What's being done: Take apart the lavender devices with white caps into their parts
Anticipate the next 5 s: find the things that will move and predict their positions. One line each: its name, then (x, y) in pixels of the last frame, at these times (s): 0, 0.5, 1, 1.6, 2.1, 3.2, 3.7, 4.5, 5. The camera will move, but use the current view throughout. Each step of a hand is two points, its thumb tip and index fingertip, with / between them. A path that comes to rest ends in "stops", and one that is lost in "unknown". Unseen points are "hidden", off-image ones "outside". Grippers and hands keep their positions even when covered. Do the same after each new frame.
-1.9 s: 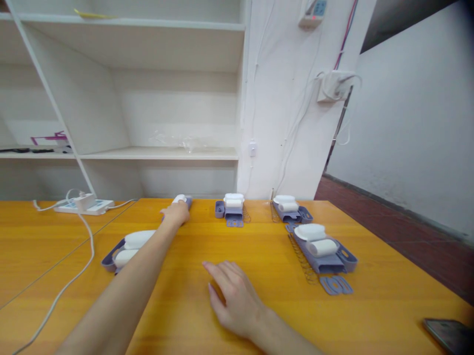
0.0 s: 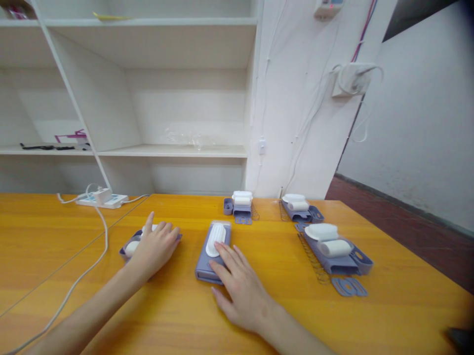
lavender device body: (213, 255) (215, 254) (235, 258) (236, 258) (225, 251) (222, 256) (221, 250) (222, 249) (226, 252)
white oval brush cap: (216, 240) (217, 238) (234, 245) (233, 246) (222, 240) (219, 249) (217, 243) (219, 244) (223, 246)
white lint roller: hidden hidden hidden (252, 256) (245, 247) (247, 256) (247, 242) (259, 253) (272, 238)
clear plastic roller cover: (221, 225) (223, 225) (237, 239) (256, 257) (263, 248) hidden (278, 240) stops
left hand: (178, 238)/(178, 238) (209, 242)/(204, 233) (214, 272)/(231, 231) (230, 273)/(232, 227) (221, 265)/(214, 218) (219, 273)/(212, 227) (219, 267)/(210, 224) (220, 266)/(213, 227) (226, 268)/(219, 231)
right hand: (217, 292)/(210, 265) (227, 276)/(216, 256) (258, 267)/(242, 231) (252, 278)/(240, 239) (260, 256)/(260, 238) (241, 275)/(250, 252) (248, 243)/(251, 232) (253, 256)/(248, 237) (241, 264)/(241, 230)

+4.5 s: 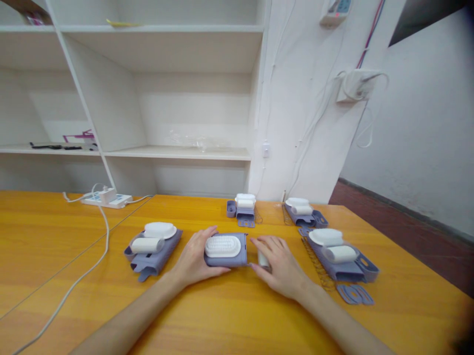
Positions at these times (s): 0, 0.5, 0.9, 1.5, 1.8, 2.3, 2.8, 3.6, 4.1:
lavender device body: (226, 252) (230, 255) (232, 259) (247, 286) stops
white oval brush cap: (223, 247) (227, 249) (231, 246) (242, 265) stops
white lint roller: (263, 257) (276, 242) stops
left hand: (223, 269)/(217, 229) (230, 272)/(223, 234) (230, 273)/(225, 240) (248, 315)/(237, 242) (249, 315)/(241, 244) (251, 318)/(243, 243) (251, 318)/(244, 243) (252, 321)/(237, 239) (255, 325)/(244, 241)
right hand: (257, 260)/(252, 240) (245, 268)/(246, 234) (242, 249)/(238, 235) (239, 240)/(233, 239) (240, 238)/(234, 238) (241, 237)/(236, 241) (243, 237)/(237, 242) (241, 239)/(237, 233) (245, 234)/(238, 239)

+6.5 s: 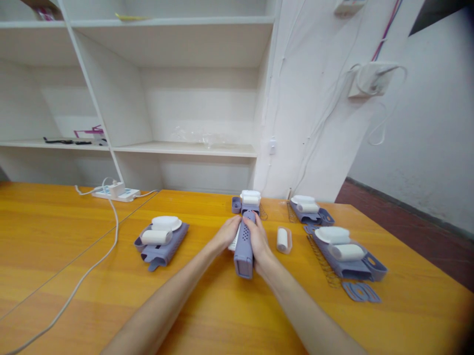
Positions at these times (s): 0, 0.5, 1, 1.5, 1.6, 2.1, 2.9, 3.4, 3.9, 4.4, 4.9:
lavender device body: (245, 246) (251, 245) (251, 243) (250, 254) (249, 252) (240, 260) (241, 261) (244, 255) (244, 250) (262, 240) (257, 227)
white oval brush cap: (235, 240) (238, 245) (244, 229) (247, 234) (246, 234) (243, 248) (244, 232) (226, 227) (223, 231) stops
lavender oval end cup: hidden hidden hidden hidden hidden hidden hidden hidden hidden (266, 270) (257, 253)
left hand: (243, 218)/(249, 224) (243, 220)/(246, 229) (250, 223)/(246, 230) (251, 236)/(247, 228) (250, 241)/(248, 227) (244, 259)/(246, 239) (245, 241)/(242, 225) (230, 227)/(225, 219) (239, 272)/(233, 238) (254, 246)/(241, 228) (254, 209)/(255, 214)
right hand: (246, 219)/(249, 209) (247, 219)/(248, 212) (259, 223)/(259, 219) (264, 239)/(263, 220) (262, 242)/(262, 220) (254, 274)/(250, 236) (257, 278)/(255, 235) (264, 260)/(261, 234) (263, 248)/(264, 231) (265, 245)/(257, 241) (255, 249)/(251, 245)

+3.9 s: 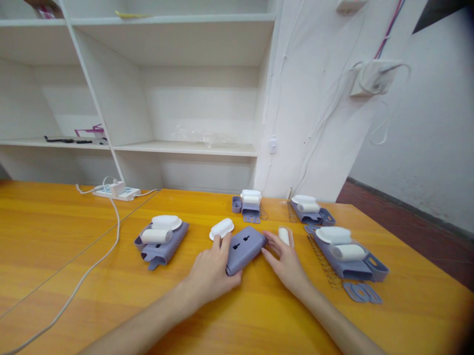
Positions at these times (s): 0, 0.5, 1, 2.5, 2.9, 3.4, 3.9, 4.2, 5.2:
lavender device body: (244, 249) (262, 240) (257, 226) (234, 200) (213, 191) (239, 238) (240, 243) stops
lavender oval end cup: hidden (266, 269) (258, 252) (249, 259) (254, 258) (275, 238) (271, 241) (268, 242) (267, 250)
metal wire spring: hidden hidden hidden (243, 235) (248, 231) (281, 212) (275, 211) (270, 211) (239, 202)
flat lavender ring plate: hidden hidden hidden hidden (241, 210) (287, 193) (279, 194) (274, 195) (240, 179)
left hand: (239, 271)/(233, 237) (254, 245)/(241, 228) (254, 208)/(255, 213) (226, 191)/(230, 197) (204, 182)/(209, 188) (248, 220)/(241, 216) (243, 226)/(235, 226) (247, 216)/(245, 221) (244, 202)/(240, 203)
right hand: (263, 247)/(264, 230) (265, 245)/(257, 241) (256, 249)/(251, 244) (246, 263)/(247, 247) (253, 260)/(256, 242) (270, 240)/(279, 229) (267, 242)/(275, 230) (265, 244)/(271, 230) (261, 251)/(266, 243)

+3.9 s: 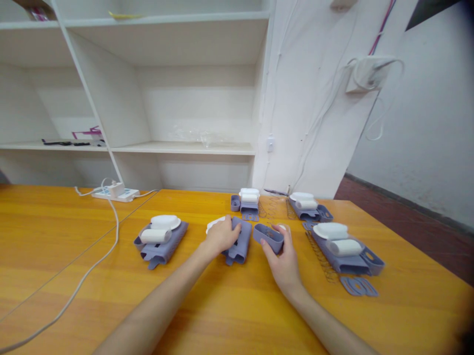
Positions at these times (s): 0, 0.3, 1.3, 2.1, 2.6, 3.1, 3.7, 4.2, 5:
lavender device body: (238, 241) (237, 241) (237, 241) (237, 241) (237, 241) (237, 241) (237, 241) (240, 237) (204, 197)
lavender oval end cup: (268, 238) (265, 239) (264, 246) stops
metal wire spring: (272, 208) (266, 208) (236, 200) (224, 224) (215, 245) (204, 215) (201, 223) (198, 230) (198, 230)
flat lavender ring plate: (276, 191) (271, 193) (236, 178) (269, 246) (260, 261) (253, 275) (252, 280) stops
left hand: (240, 224)/(233, 224) (244, 214)/(243, 218) (241, 200)/(237, 201) (256, 252)/(268, 236) (252, 234)/(252, 237) (211, 214)/(207, 208) (226, 216)/(219, 208) (246, 255)/(238, 235) (209, 200)/(201, 195)
right hand: (264, 239)/(272, 227) (262, 240)/(268, 227) (259, 248)/(264, 240) (269, 229)/(260, 240) (268, 233)/(262, 222) (260, 288)/(251, 279) (255, 271)/(250, 263) (265, 260)/(260, 252) (267, 259)/(260, 254)

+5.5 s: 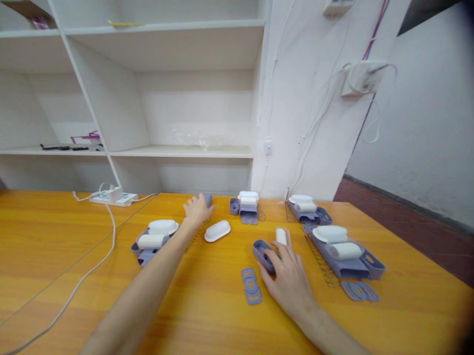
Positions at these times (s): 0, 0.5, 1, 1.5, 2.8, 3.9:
white oval brush cap: (218, 231) (222, 229) (207, 200) (218, 205) hidden (202, 194)
left hand: (216, 208)/(206, 199) (223, 235)/(227, 220) (206, 203)/(211, 194) (208, 207)/(211, 204) (208, 197)/(207, 197) (219, 198)/(217, 191)

